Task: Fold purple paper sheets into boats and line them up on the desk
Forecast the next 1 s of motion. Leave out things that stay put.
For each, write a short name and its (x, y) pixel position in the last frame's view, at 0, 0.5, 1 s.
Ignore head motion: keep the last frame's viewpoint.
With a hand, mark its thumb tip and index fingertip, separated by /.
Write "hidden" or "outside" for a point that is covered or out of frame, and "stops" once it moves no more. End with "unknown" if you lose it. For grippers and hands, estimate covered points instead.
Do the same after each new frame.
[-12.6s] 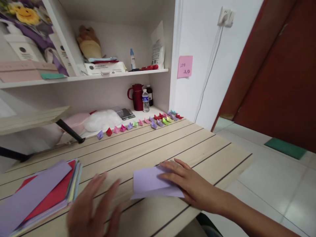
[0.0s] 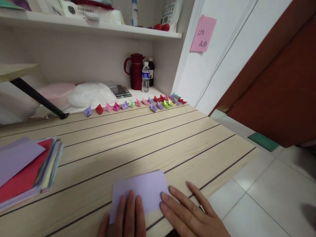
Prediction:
right hand: (171, 233)/(159, 209) outside/(146, 213) outside/(139, 216)

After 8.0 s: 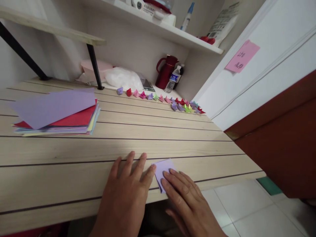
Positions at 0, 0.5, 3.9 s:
purple paper sheet: (164, 172) (165, 175) (165, 182)
left hand: (136, 183)/(154, 167) (132, 183)/(153, 167) (143, 198)/(157, 187)
right hand: (173, 201)/(161, 183) (170, 219)/(165, 165) (158, 226)/(152, 163)

